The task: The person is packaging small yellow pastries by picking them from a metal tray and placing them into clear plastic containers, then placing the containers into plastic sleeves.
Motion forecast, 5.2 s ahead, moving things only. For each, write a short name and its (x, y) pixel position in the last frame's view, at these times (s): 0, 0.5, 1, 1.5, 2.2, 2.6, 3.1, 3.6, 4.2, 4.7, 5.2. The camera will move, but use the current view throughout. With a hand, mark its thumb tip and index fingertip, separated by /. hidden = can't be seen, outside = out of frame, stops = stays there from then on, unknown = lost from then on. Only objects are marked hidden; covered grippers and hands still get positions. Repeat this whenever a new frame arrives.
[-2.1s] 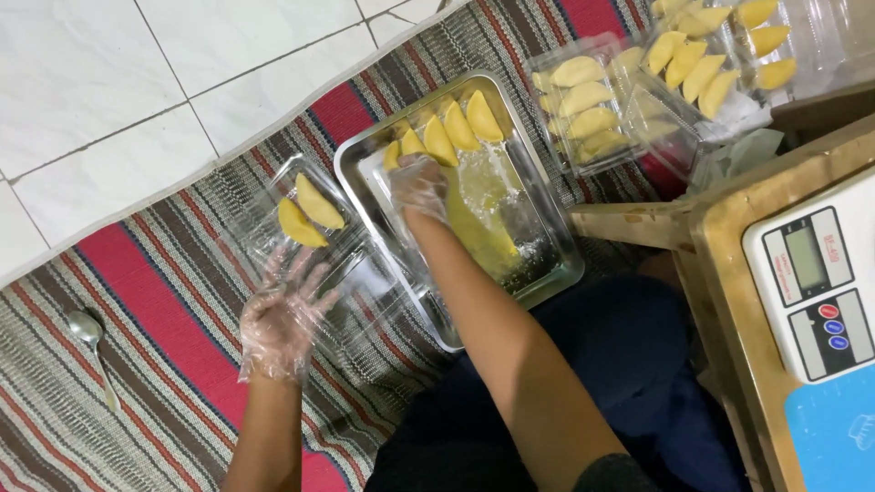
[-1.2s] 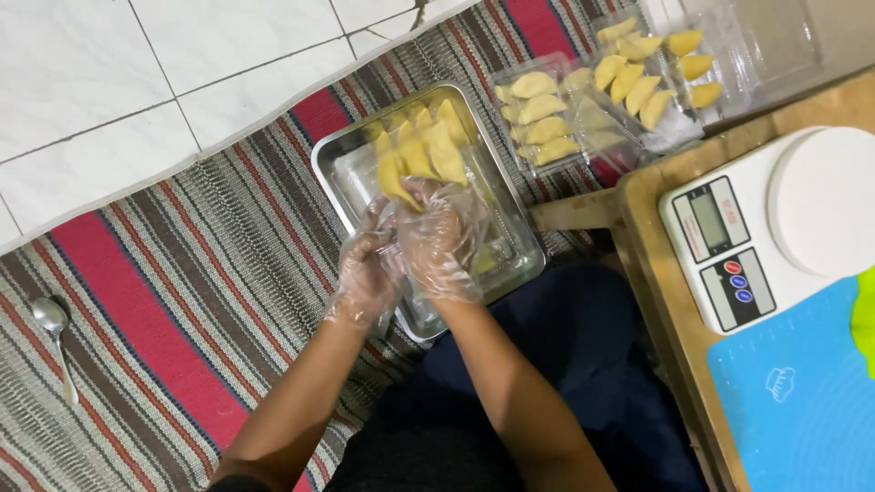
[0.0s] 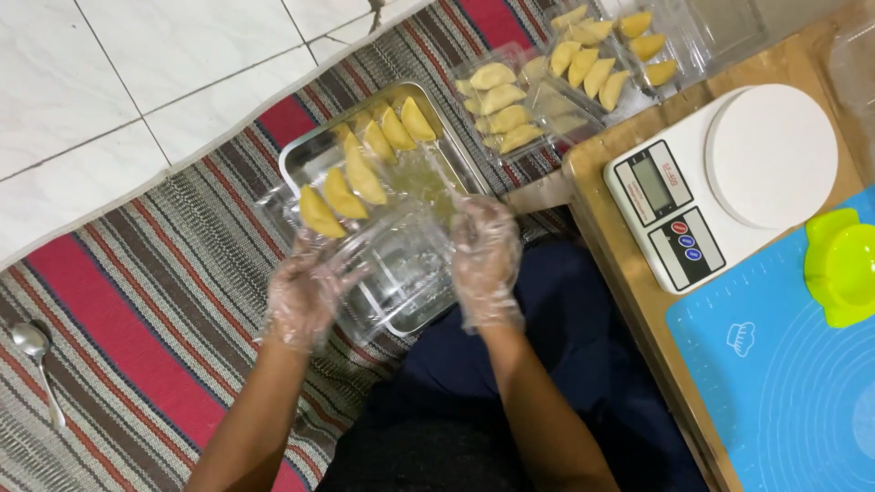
clear plastic clamshell container: (358, 239) (337, 236) (331, 237) (413, 219) (456, 156) (464, 106) (501, 98) (514, 99) (524, 91) stops
clear plastic clamshell container: (857, 75) (857, 75) (857, 75) (857, 75) (857, 75) (857, 75) (857, 75) (857, 75) (857, 75) (857, 75) outside
yellow half-moon pastry: (364, 175) (344, 191) (348, 185) (448, 227) (465, 181) (472, 140) (517, 133) (525, 126) (522, 123) hidden hidden
yellow half-moon pastry: (342, 195) (322, 210) (325, 204) (421, 222) (455, 155) (470, 115) (512, 105) (516, 102) (528, 102) stops
yellow half-moon pastry: (319, 213) (298, 227) (298, 220) (391, 213) (451, 126) (469, 87) (505, 79) (505, 76) (499, 79) stops
left hand: (316, 260)/(312, 230) (291, 272)/(298, 245) (286, 263)/(299, 231) (346, 213)/(386, 199) (440, 114)/(432, 113) (463, 65)/(447, 68) (504, 65)/(471, 57) (523, 78)/(517, 69) (444, 85)/(483, 67) (449, 71)/(477, 66) (537, 112)/(520, 41)
right hand: (473, 232)/(470, 204) (424, 226)/(413, 218) (413, 245)/(415, 208) (440, 224)/(465, 192) (477, 198)/(490, 191) (488, 205)/(486, 201) (480, 206)/(474, 201) (483, 212)/(479, 204) (603, 325)/(589, 282) (861, 196)/outside outside

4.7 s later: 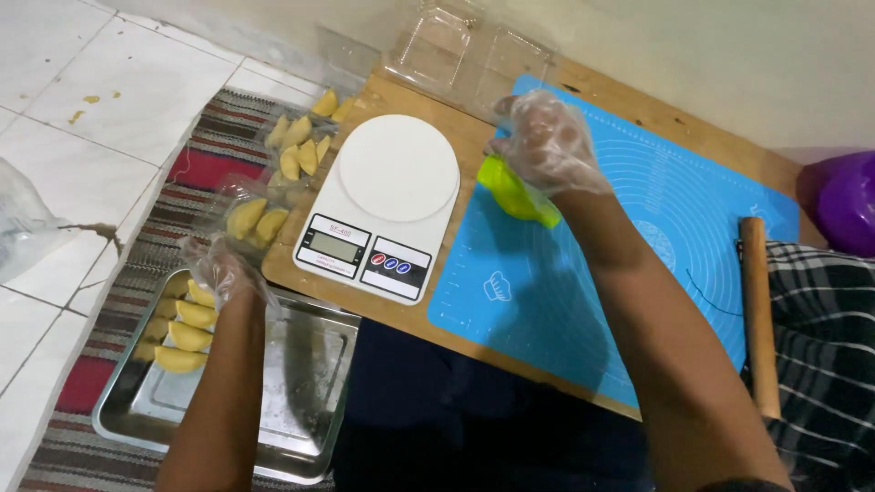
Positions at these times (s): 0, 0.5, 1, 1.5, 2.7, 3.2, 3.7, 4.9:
clear plastic clamshell container: (468, 61) (488, 39) (549, 253) (594, 374) (716, 464) (636, 456) (585, 444) (412, 485)
left hand: (184, 256)/(215, 229) (167, 296)/(117, 260) (569, 441)/(510, 340) outside/(609, 465) outside outside outside outside
right hand: (492, 145)/(499, 125) (560, 61)/(551, 78) (643, 382)/(630, 394) outside/(642, 471) outside outside outside outside

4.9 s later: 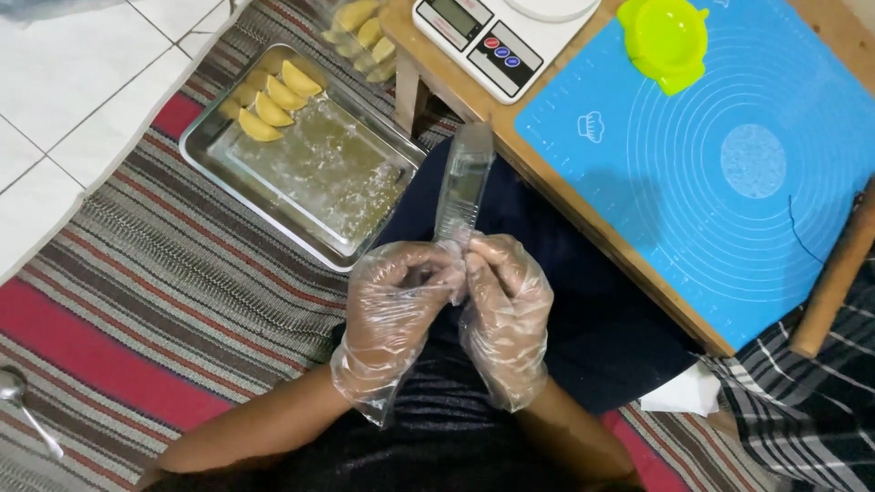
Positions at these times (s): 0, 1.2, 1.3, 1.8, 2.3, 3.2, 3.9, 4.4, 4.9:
clear plastic clamshell container: (465, 189) (455, 159) (456, 161) (450, 159) (416, 162) (282, 215) (232, 196) (239, 180) (238, 176)
left hand: (472, 269)/(461, 262) (463, 233)/(460, 234) (467, 231)/(463, 230) (441, 220)/(449, 222) (432, 199)/(382, 116) (227, 171)/(211, 179) (180, 202)/(145, 158) (182, 184)/(167, 132) (222, 181)/(191, 127)
right hand: (469, 257)/(463, 257) (466, 237)/(473, 229) (469, 237)/(476, 227) (453, 238)/(460, 226) (470, 222)/(462, 224) (381, 236)/(392, 226) (335, 176)/(355, 145) (239, 106)/(260, 49) (249, 125)/(262, 116)

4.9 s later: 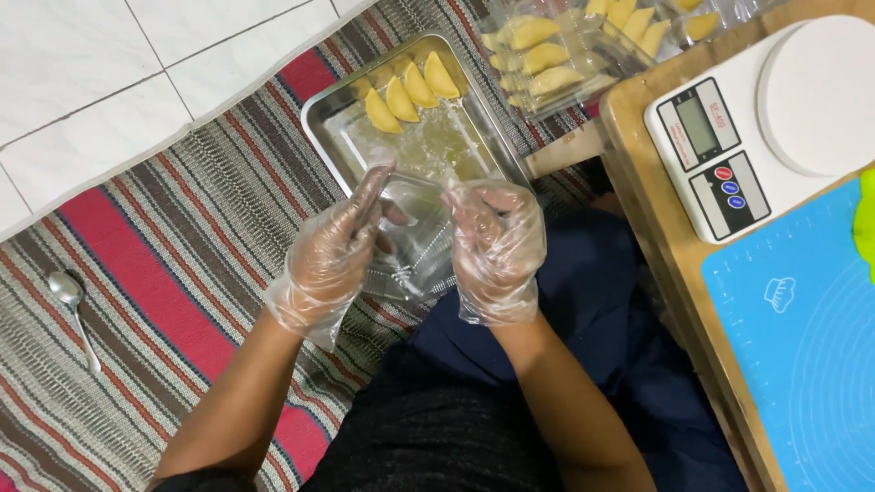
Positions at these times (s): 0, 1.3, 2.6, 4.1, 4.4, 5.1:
clear plastic clamshell container: (407, 235) (395, 234) (359, 177) (303, 168) (304, 167) (318, 160)
yellow half-moon pastry: (380, 113) (380, 113) (380, 113) (366, 96) (390, 105) (366, 88)
left hand: (381, 226)/(380, 171) (354, 213)/(328, 140) (317, 167)/(321, 133) (245, 167)/(241, 156) (247, 170)/(252, 141) (268, 151)/(276, 129)
right hand: (437, 183)/(460, 185) (444, 189)/(458, 181) (436, 129)/(426, 137) (384, 93)/(371, 87) (384, 113)/(389, 100) (360, 101)/(374, 63)

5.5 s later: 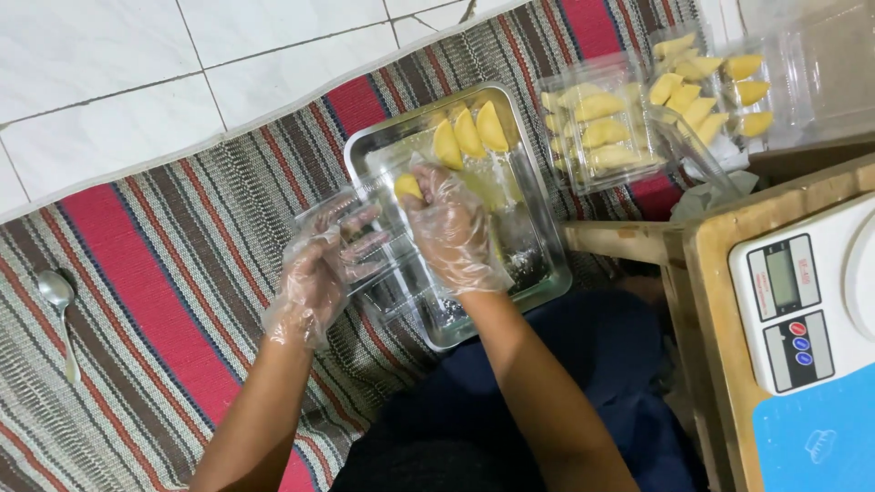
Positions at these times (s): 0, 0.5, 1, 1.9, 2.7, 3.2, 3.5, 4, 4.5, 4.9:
clear plastic clamshell container: (386, 235) (390, 237) (391, 235) (359, 229) (357, 225) (366, 220) (388, 218) (412, 224) (410, 230) (390, 223)
yellow half-moon pastry: (409, 189) (420, 189) (422, 180) (388, 175) (382, 174) (390, 172) (411, 168) (441, 171) (440, 181) (417, 174)
yellow half-moon pastry: (446, 144) (446, 144) (446, 144) (446, 144) (443, 137) (452, 146) (441, 164) (415, 190) (418, 198) (396, 191)
left hand: (340, 230)/(351, 193) (353, 233)/(361, 198) (352, 234)/(361, 196) (310, 224)/(313, 232) (307, 226)/(301, 217) (320, 220)/(312, 211) (344, 215)/(344, 186) (370, 228)/(375, 191) (368, 228)/(369, 188) (341, 222)/(342, 198)
right hand: (406, 196)/(415, 172) (430, 205)/(436, 192) (437, 200)/(443, 183) (466, 170)/(472, 159) (439, 154)/(448, 155) (449, 151)/(464, 146) (420, 189)/(447, 168) (408, 205)/(421, 190) (493, 183)/(495, 183) (464, 156)/(477, 141)

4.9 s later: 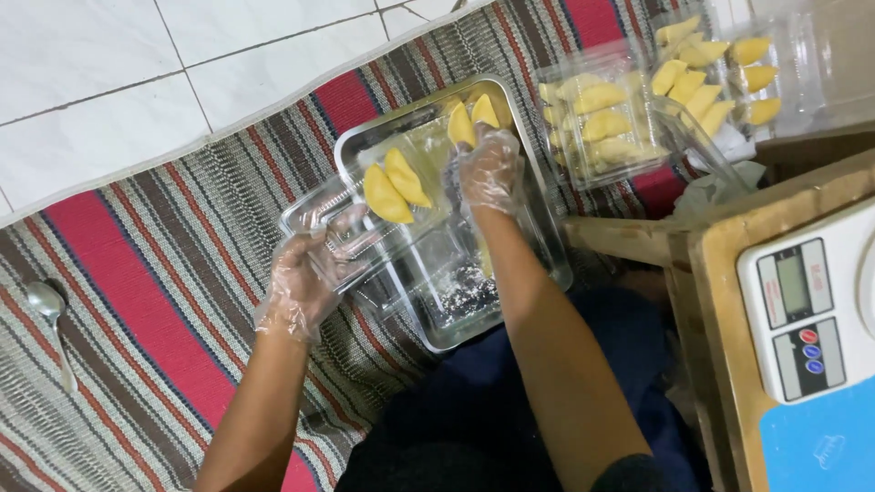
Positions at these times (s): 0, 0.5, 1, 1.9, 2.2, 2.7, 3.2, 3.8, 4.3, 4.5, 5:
clear plastic clamshell container: (379, 230) (381, 220) (385, 218) (412, 230) (413, 225) (388, 214) (376, 208) stops
yellow half-moon pastry: (405, 179) (407, 169) (413, 167) (444, 175) (443, 169) (412, 158) (395, 151) (394, 159) stops
yellow half-moon pastry: (384, 195) (387, 183) (391, 183) (416, 183) (417, 178) (392, 177) (373, 166) (376, 176) stops
yellow half-moon pastry: (461, 126) (457, 123) (486, 143) (395, 201) (394, 200) (368, 196) (353, 190) stops
left hand: (328, 231)/(328, 205) (329, 221)/(332, 190) (339, 216)/(339, 193) (372, 228)/(379, 189) (370, 225)/(378, 185) (341, 210)/(341, 193) (322, 213)/(324, 187) (318, 223)/(327, 201) (314, 231)/(316, 211) (315, 233)/(316, 209) (323, 231)/(321, 207)
right hand: (457, 153)/(470, 136) (466, 133)/(473, 135) (477, 154)/(489, 145) (398, 221)/(403, 206) (409, 202)/(419, 196) (486, 148)/(497, 136) (483, 126)/(496, 132) (504, 129)/(514, 131) (503, 128)/(519, 129) (501, 134)/(520, 133) (507, 128)/(512, 134)

